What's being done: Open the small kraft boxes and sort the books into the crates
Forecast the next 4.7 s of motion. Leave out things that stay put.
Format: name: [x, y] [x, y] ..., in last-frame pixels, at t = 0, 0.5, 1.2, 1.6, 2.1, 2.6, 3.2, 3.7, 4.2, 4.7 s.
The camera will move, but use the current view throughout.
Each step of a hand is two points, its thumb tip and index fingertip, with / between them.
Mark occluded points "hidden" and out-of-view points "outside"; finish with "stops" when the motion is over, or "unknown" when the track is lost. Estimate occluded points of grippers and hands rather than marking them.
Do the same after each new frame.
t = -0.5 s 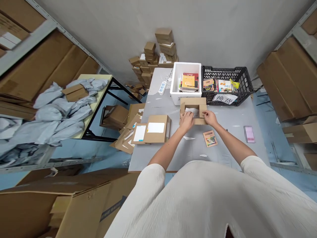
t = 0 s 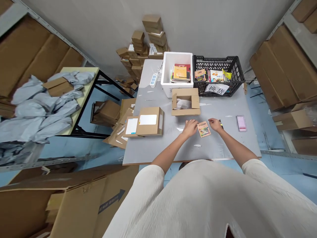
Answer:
small orange picture book: [204, 129] [202, 129] [200, 132] [205, 131] [216, 110] [209, 93] [200, 75] stops
left hand: [195, 126]/[199, 125] [200, 139]/[200, 134] [197, 138]/[193, 135] [200, 137]/[196, 133] [210, 118]/[208, 114] [208, 98]/[204, 93] [203, 103]/[201, 99] [187, 110]/[185, 105] unknown
right hand: [210, 123]/[207, 121] [204, 137]/[203, 134] [203, 139]/[203, 136] [207, 136]/[209, 137] [218, 116]/[220, 115] unknown

